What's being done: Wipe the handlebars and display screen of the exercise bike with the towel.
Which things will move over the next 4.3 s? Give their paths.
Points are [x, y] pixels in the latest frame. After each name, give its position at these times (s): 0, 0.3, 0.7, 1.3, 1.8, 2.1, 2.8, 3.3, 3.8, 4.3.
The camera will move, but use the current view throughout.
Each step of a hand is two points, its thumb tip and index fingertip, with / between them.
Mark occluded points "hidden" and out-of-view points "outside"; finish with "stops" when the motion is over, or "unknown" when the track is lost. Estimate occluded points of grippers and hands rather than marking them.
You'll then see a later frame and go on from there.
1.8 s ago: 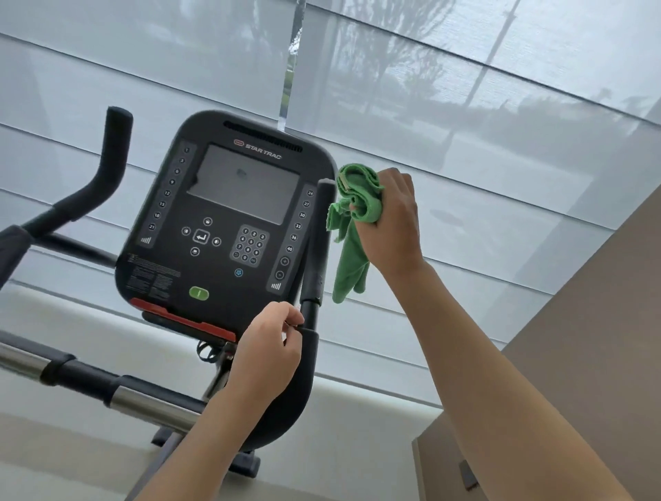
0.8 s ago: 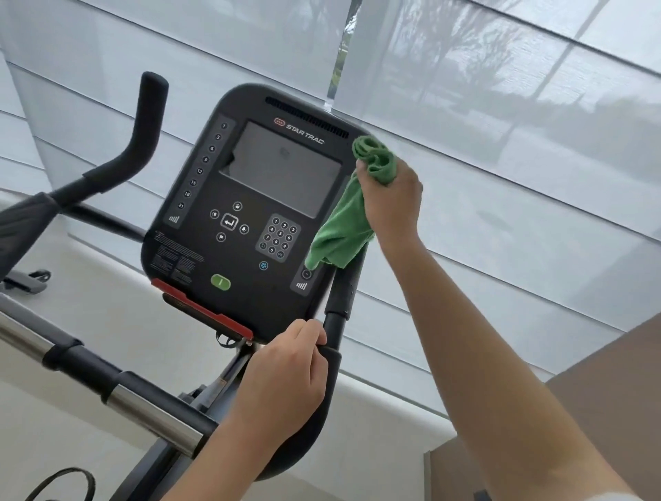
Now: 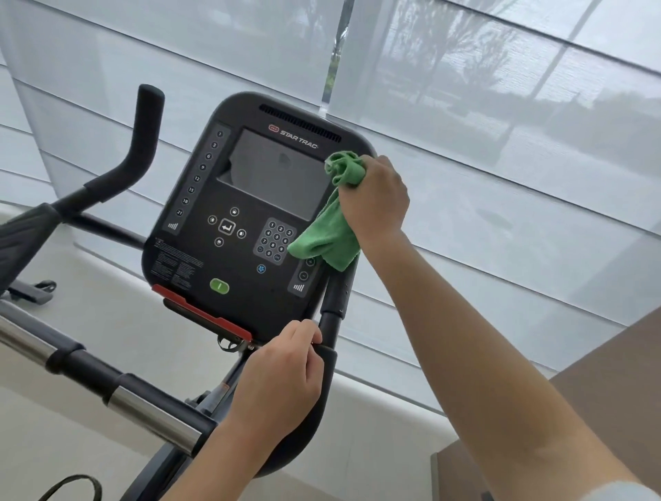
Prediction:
green towel: [335, 213] [341, 234] [339, 223] [342, 232] [345, 306] [349, 256] [333, 322] [338, 310] stops
left hand: [308, 348]/[318, 349] [310, 349]/[318, 350] [305, 349]/[317, 344] [305, 350]/[315, 348] [304, 355]/[316, 348] [304, 354]/[317, 345] [288, 363]/[297, 358] [290, 364]/[296, 362] [291, 361]/[297, 359] [293, 360]/[300, 356]
right hand: [347, 178]/[350, 180] [344, 200]/[344, 191] [363, 212]/[355, 166] [338, 258]/[356, 196] [368, 311]/[356, 292] [374, 243]/[370, 209] [350, 320]/[341, 300] [347, 327]/[311, 316] [326, 316]/[315, 316] [326, 319]/[315, 321]

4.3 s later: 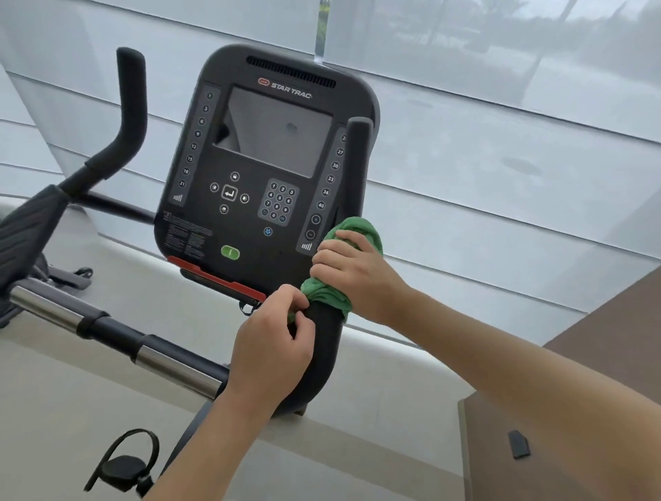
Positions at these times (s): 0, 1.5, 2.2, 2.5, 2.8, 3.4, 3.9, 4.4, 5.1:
green towel: [343, 263] [354, 254] [353, 183] [364, 230] [356, 122] [353, 153] [341, 215] [351, 130] [357, 166]
left hand: [302, 313]/[308, 308] [327, 276]/[329, 283] [336, 282]/[331, 287] [336, 285]/[329, 291] [334, 282]/[325, 294] [333, 285]/[322, 298] [321, 310]/[322, 297] stops
right hand: [333, 272]/[322, 275] [354, 256]/[356, 226] [343, 200]/[354, 176] [362, 240]/[359, 212] [353, 153]/[352, 99] [320, 204]/[339, 195] [310, 268]/[324, 267] [329, 170]/[324, 154] [320, 220]/[336, 213]

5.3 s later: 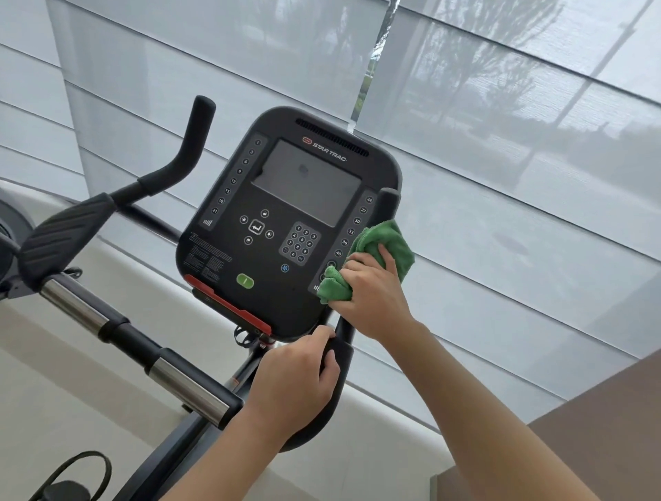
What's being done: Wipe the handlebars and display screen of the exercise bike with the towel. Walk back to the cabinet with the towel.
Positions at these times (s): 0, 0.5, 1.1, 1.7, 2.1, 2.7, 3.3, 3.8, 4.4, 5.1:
green towel: [370, 258] [354, 305] [405, 209] [378, 290] [390, 233] [367, 325] [357, 463] outside outside hidden
left hand: [330, 351]/[333, 340] [331, 350]/[336, 342] [352, 329]/[355, 316] [349, 329]/[358, 319] [351, 329]/[357, 321] [347, 342]/[352, 308] [311, 463]/[324, 418] outside outside unknown
right hand: [329, 294]/[343, 294] [346, 321]/[344, 309] [394, 217]/[402, 187] [370, 295]/[372, 277] [383, 235]/[387, 222] [361, 338]/[368, 318] [362, 466]/[359, 449] outside outside unknown

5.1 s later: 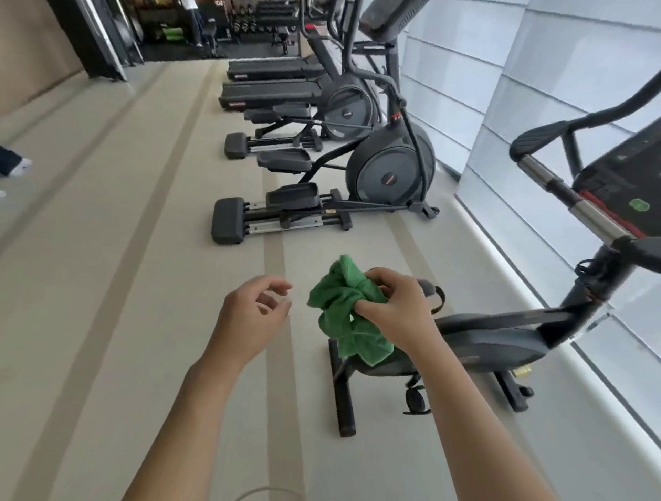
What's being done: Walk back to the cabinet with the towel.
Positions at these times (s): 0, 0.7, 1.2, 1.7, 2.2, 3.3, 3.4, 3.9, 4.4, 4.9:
green towel: [349, 310] [70, 356] outside outside outside outside outside outside outside outside
left hand: [288, 300]/[293, 290] [64, 358]/[48, 340] outside outside outside outside outside outside outside outside
right hand: [359, 305]/[355, 288] [56, 355]/[52, 335] outside outside outside outside outside outside outside outside

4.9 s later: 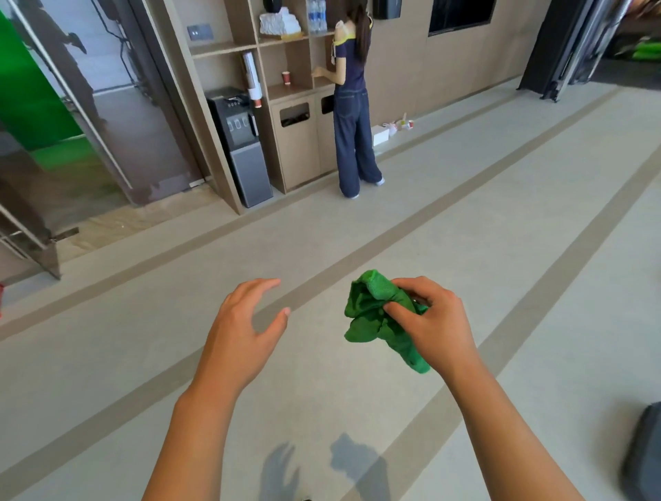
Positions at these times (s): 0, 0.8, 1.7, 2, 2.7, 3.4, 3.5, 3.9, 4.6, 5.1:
green towel: [382, 317] [301, 213] [349, 152] [341, 148] [291, 117] [288, 102] [292, 99] [295, 93] [258, 83] [239, 80]
left hand: [284, 311]/[280, 285] [238, 210]/[237, 194] [304, 149]/[302, 139] [301, 143]/[300, 134] [258, 113]/[258, 105] [263, 99]/[261, 95] [266, 95]/[265, 91] [272, 90]/[271, 85] [240, 79]/[239, 73] [235, 81]/[233, 75]
right hand: [388, 305]/[384, 289] [308, 201]/[303, 190] [352, 145]/[349, 136] [343, 142]/[341, 133] [295, 113]/[292, 105] [291, 98]/[289, 93] [294, 94]/[292, 89] [297, 89]/[295, 84] [260, 78]/[258, 74] [241, 76]/[240, 72]

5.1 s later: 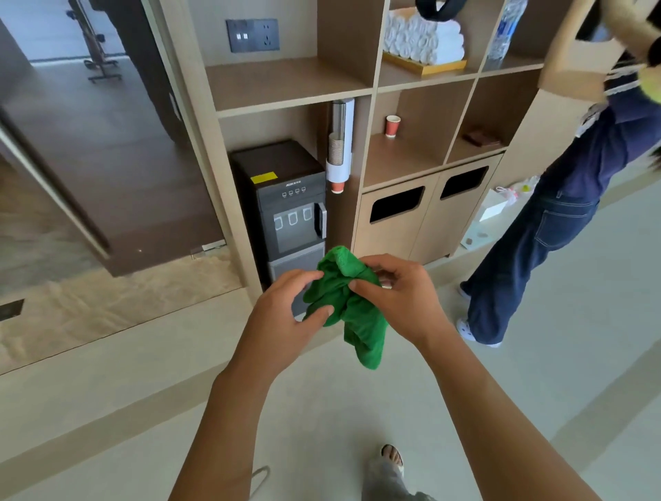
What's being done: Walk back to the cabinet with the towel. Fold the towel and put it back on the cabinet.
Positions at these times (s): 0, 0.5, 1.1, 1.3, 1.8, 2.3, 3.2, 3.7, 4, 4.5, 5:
green towel: [347, 301] [358, 219] [377, 154] [365, 141] [327, 105] [301, 88] [282, 88] [290, 90] [286, 103] [304, 100] [311, 100]
left hand: [329, 308]/[325, 275] [333, 209]/[337, 207] [344, 129]/[348, 128] [331, 120]/[337, 119] [284, 75]/[292, 73] [253, 50]/[259, 47] [278, 87]/[276, 81] [291, 65]/[290, 64] [301, 75]/[295, 70] [294, 70]/[284, 82] [294, 79]/[281, 79]
right hand: [355, 283]/[353, 268] [361, 207]/[359, 195] [376, 143]/[375, 142] [367, 129]/[367, 130] [328, 86]/[332, 86] [325, 59]/[320, 60] [302, 83]/[297, 76] [330, 48]/[322, 40] [313, 74]/[309, 69] [335, 73]/[317, 63] [317, 80]/[308, 78]

